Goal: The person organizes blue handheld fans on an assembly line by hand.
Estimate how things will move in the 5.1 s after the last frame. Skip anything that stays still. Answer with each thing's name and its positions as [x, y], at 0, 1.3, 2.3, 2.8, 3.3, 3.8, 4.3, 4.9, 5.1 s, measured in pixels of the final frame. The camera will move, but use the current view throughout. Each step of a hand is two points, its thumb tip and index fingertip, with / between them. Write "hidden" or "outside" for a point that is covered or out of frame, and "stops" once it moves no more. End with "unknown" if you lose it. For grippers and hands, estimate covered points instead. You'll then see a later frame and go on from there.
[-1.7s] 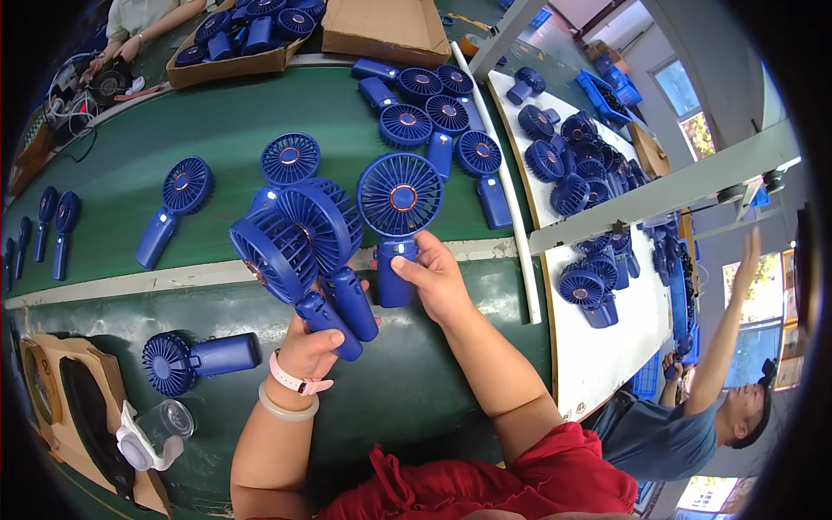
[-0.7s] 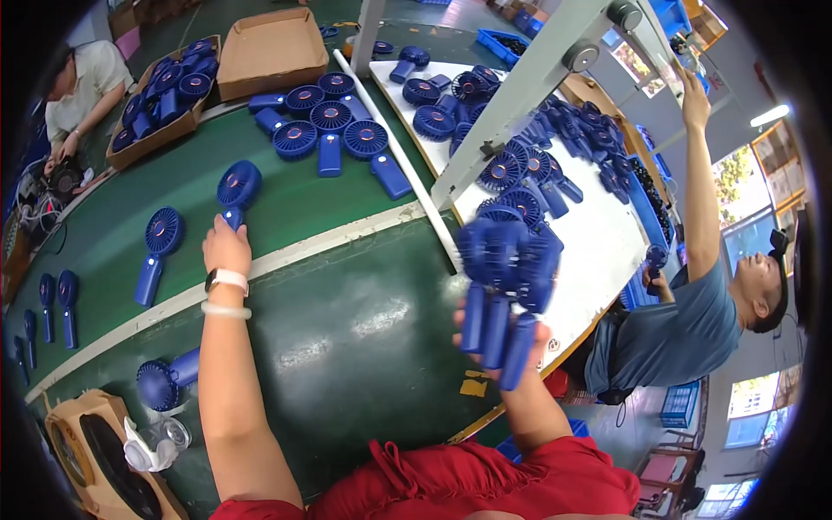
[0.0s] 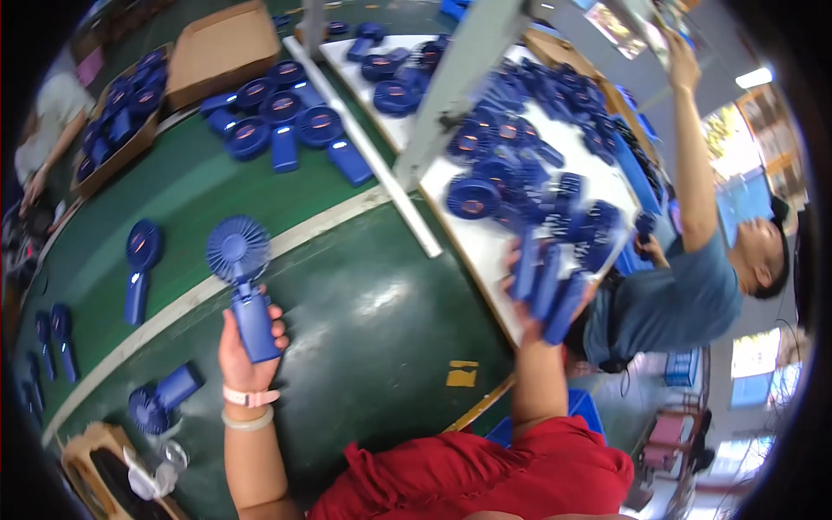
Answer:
pair of blue handheld fans: [549, 247] [544, 188] stops
blue handheld fan: [585, 263] [411, 225] [251, 32] stops
blue handheld fan: [246, 279] [206, 272] [163, 290] [168, 292] [168, 285] [162, 292] [165, 288] stops
blue handheld fan: [140, 265] [140, 265] [220, 195] [262, 212] [268, 207] [275, 218] [275, 220] [248, 246] [233, 267]
left hand: [227, 305]/[260, 287] [233, 297]/[251, 275] [230, 303]/[220, 280] [230, 301]/[220, 278] [238, 308]/[223, 282] [241, 324]/[239, 301] [245, 322]/[239, 295] [231, 320]/[234, 274] [220, 320]/[232, 284]
right hand: [594, 287]/[545, 239] [395, 260]/[380, 231] [228, 242]/[226, 213] [283, 225]/[247, 229] [284, 212]/[247, 240] [266, 251]/[259, 229] [266, 256]/[259, 235] [254, 287]/[243, 253] [234, 233]/[235, 228]

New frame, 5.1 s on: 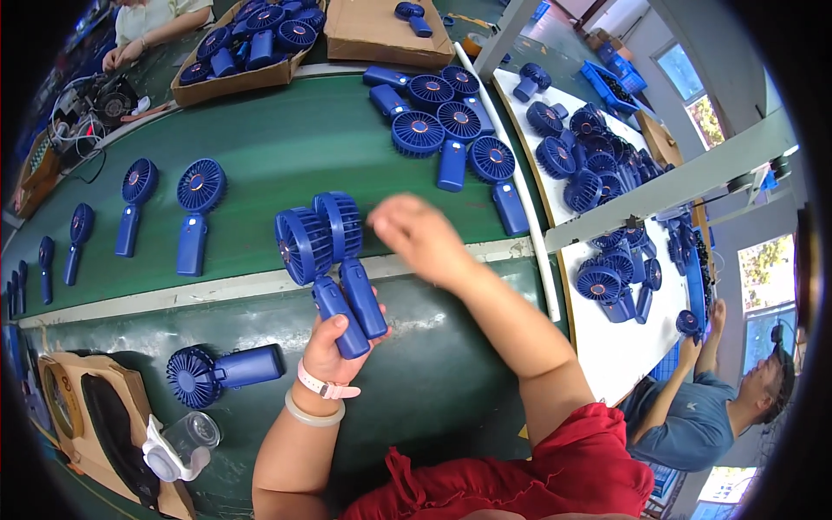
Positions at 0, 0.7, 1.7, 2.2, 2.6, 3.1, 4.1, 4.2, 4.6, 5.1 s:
blue handheld fan: [318, 276] [316, 292] [282, 307] [336, 292] [341, 298] [342, 300] [353, 300] [354, 298] [348, 307] [395, 277]
blue handheld fan: [348, 257] [376, 264] [332, 266] [362, 262] [366, 264] [366, 268] [378, 267] [380, 266] [382, 274] [418, 279]
blue handheld fan: [408, 122] [363, 179] [422, 220] [421, 230] [414, 233] [418, 232] [433, 243] [435, 241] [423, 245] [444, 301]
left hand: [343, 321]/[357, 281] [384, 344]/[383, 277] [361, 328]/[345, 259] [354, 338]/[353, 277] [360, 352]/[357, 276] [349, 354]/[355, 279] [381, 344]/[365, 278] [378, 344]/[359, 276] [390, 344]/[378, 281] [426, 357]/[383, 277]
right hand: [379, 228]/[377, 222] [379, 239]/[378, 182] [442, 256]/[418, 236] [456, 246]/[403, 244] [451, 244]/[397, 254] [431, 273]/[401, 251] [414, 274]/[408, 248] [414, 274]/[408, 248] [404, 274]/[397, 244] [429, 323]/[388, 276]

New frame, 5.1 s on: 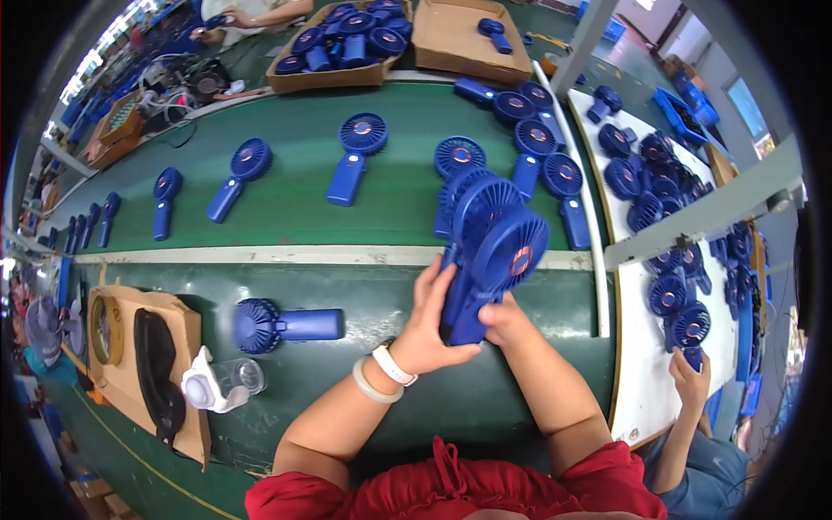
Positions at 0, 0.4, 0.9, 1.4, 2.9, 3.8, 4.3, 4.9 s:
blue handheld fan: [459, 240] [456, 242] [633, 329] [668, 319] [658, 331] stops
blue handheld fan: [478, 247] [483, 240] [629, 345] [679, 330] stops
blue handheld fan: [498, 270] [513, 253] [620, 373] [689, 339] [699, 343] stops
blue handheld fan: [455, 172] [455, 172] [455, 172] [455, 172] [394, 235] [386, 238] [402, 252] [412, 253]
left hand: [475, 347]/[449, 263] [460, 322]/[453, 272] [446, 296]/[451, 282] [450, 304]/[453, 288] [417, 276]/[424, 246] [410, 270]/[400, 245] [408, 269]/[424, 255] [425, 280]/[433, 263]
right hand: [483, 308]/[454, 264] [528, 268]/[460, 256] [602, 401]/[626, 353] [656, 344]/[679, 334] [454, 276]/[448, 281] [428, 318]/[450, 303] [456, 288]/[458, 312] [433, 306]/[453, 310]

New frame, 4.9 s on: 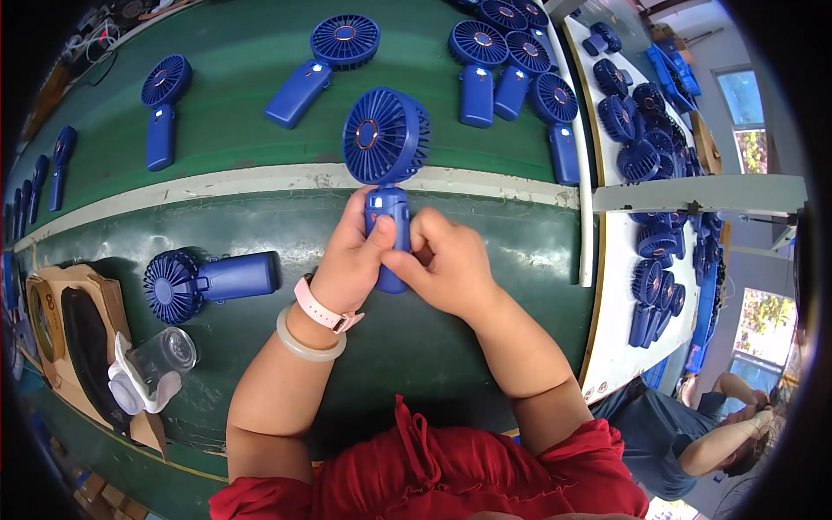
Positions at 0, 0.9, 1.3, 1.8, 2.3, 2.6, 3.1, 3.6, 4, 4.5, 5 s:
blue handheld fan: [386, 179] [338, 173] [338, 163] [357, 167] [355, 164] [351, 163] [340, 161] [385, 173] [367, 170] [374, 157] [341, 146]
blue handheld fan: [328, 64] [328, 64] [328, 64] [328, 64] [328, 64] [423, 70] [406, 89] [478, 135] [488, 134] [479, 137] [469, 137]
left hand: [388, 210]/[395, 186] [369, 248]/[338, 160] [364, 222]/[339, 159] [367, 206]/[356, 176] [377, 201]/[368, 168] [375, 200]/[373, 171] [352, 192]/[365, 172] [337, 194]/[402, 183] [319, 225]/[386, 169] [345, 197]/[385, 166] [321, 191]/[365, 166]
right hand: [396, 244]/[421, 247] [375, 266]/[405, 227] [373, 253]/[402, 221] [399, 222]/[393, 190] [413, 185]/[405, 179] [396, 129]/[394, 99] [429, 116]/[427, 101] [490, 183]/[461, 143] [489, 184]/[459, 151] [488, 188]/[457, 152] [511, 176]/[444, 153]

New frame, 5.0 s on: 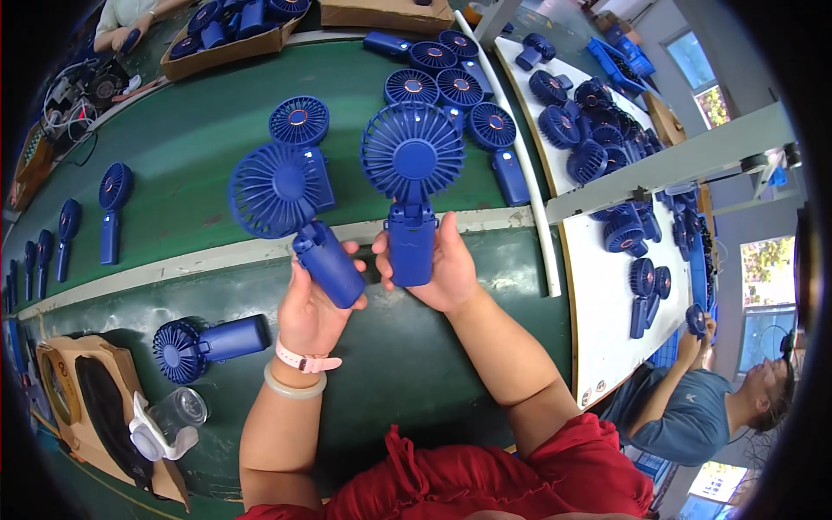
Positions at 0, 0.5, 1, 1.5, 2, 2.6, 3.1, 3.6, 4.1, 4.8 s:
blue handheld fan: [296, 221] [284, 250] [284, 247] [301, 248] [288, 251] [282, 254] [287, 254] [295, 253] [300, 254] [326, 264]
blue handheld fan: [412, 186] [398, 206] [403, 206] [399, 204] [319, 220] [313, 219] [322, 219] [337, 217] [343, 219] [382, 239]
blue handheld fan: [306, 143] [306, 143] [306, 143] [306, 143] [378, 134] [406, 184] [412, 196] [409, 199] [407, 199] [396, 174]
left hand: [290, 260]/[325, 231] [346, 294]/[335, 270] [342, 292]/[333, 240] [353, 298]/[354, 236] [315, 297]/[343, 247] [320, 305]/[340, 247] [325, 304]/[342, 247] [348, 306]/[349, 243] [357, 309]/[357, 242] [384, 325]/[374, 255]
right hand: [452, 214]/[390, 207] [395, 246]/[388, 217] [393, 244]/[389, 220] [380, 258]/[383, 214] [380, 181]/[399, 148] [433, 260]/[397, 216] [426, 225]/[400, 207] [400, 238]/[398, 212] [398, 241]/[392, 216] [391, 246]/[386, 218]

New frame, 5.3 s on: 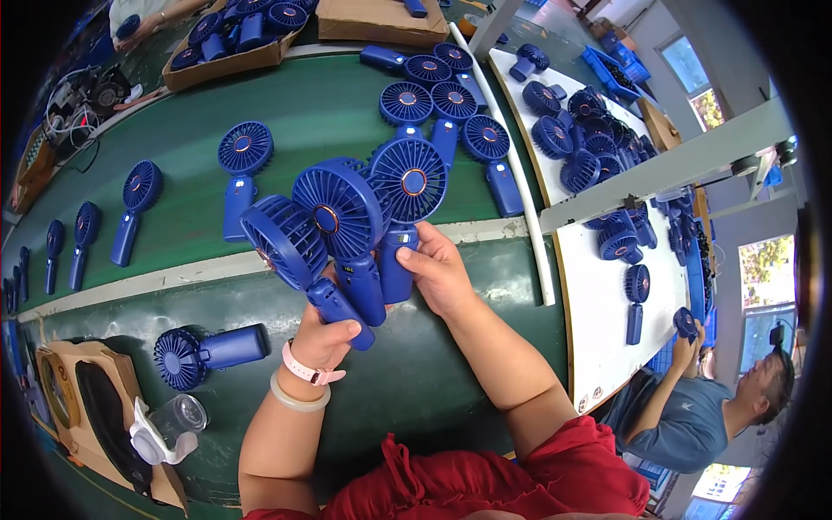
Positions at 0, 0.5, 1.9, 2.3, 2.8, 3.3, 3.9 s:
blue handheld fan: [303, 268] [307, 273] [592, 299] [619, 274] [628, 293] stops
blue handheld fan: [347, 238] [352, 242] [603, 311] [629, 280] [645, 292] stops
blue handheld fan: [404, 211] [405, 213] [623, 331] [646, 287] [659, 297] stops
blue handheld fan: [242, 173] [242, 173] [242, 173] [242, 173] [242, 173] [325, 186] [326, 264]
left hand: [362, 326]/[359, 259] [367, 328]/[357, 252] [361, 297]/[366, 275] [366, 298]/[372, 278] [373, 302]/[380, 281] [353, 292]/[357, 256] [365, 298]/[361, 250]
right hand: [398, 251]/[389, 226] [395, 257]/[388, 223] [613, 341]/[587, 306] [612, 304]/[637, 293] [396, 254]/[393, 219] [390, 215]/[377, 192] [417, 208]/[414, 195]

